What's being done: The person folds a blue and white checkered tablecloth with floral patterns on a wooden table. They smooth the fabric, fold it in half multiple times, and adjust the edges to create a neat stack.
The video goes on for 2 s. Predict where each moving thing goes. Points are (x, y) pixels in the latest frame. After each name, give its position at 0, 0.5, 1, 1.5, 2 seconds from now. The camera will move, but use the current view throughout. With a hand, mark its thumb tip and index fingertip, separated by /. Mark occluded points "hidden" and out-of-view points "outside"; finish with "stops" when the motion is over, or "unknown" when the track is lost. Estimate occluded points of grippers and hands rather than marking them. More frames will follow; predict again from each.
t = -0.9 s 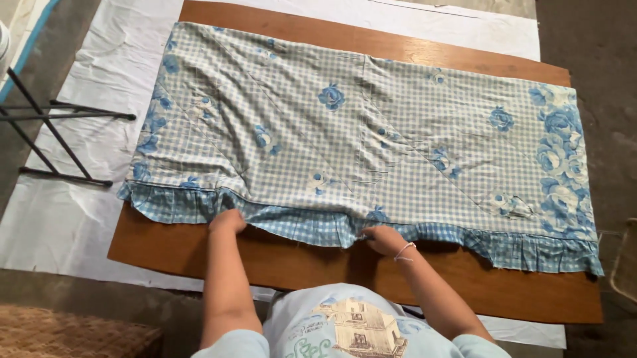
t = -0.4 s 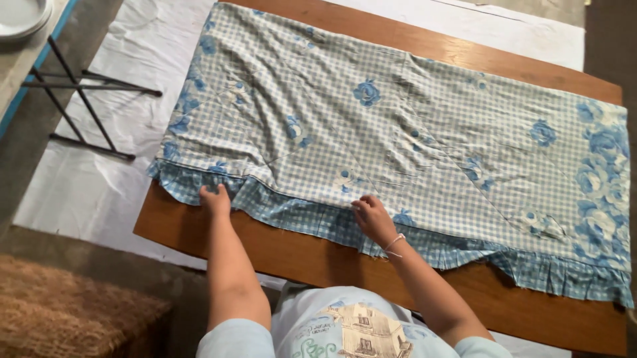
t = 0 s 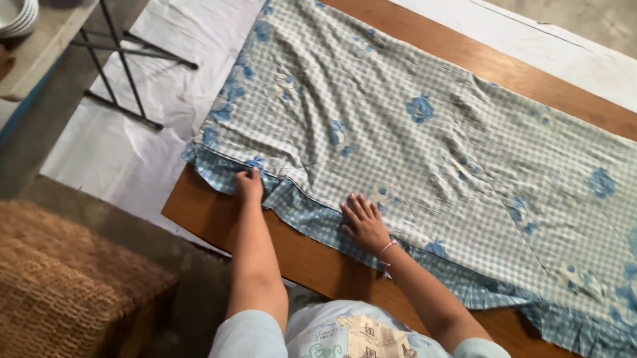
blue and white checkered floral tablecloth: (428, 174) (431, 163) (440, 168) (439, 162) (439, 169)
left hand: (254, 165)/(246, 170) (240, 167)/(235, 172) (309, 186)/(299, 164) (368, 220)/(363, 197) (431, 271)/(444, 252)
right hand: (342, 225)/(340, 202) (327, 220)/(321, 200) (337, 211)/(335, 191) (463, 251)/(473, 241) (528, 294)/(545, 293)

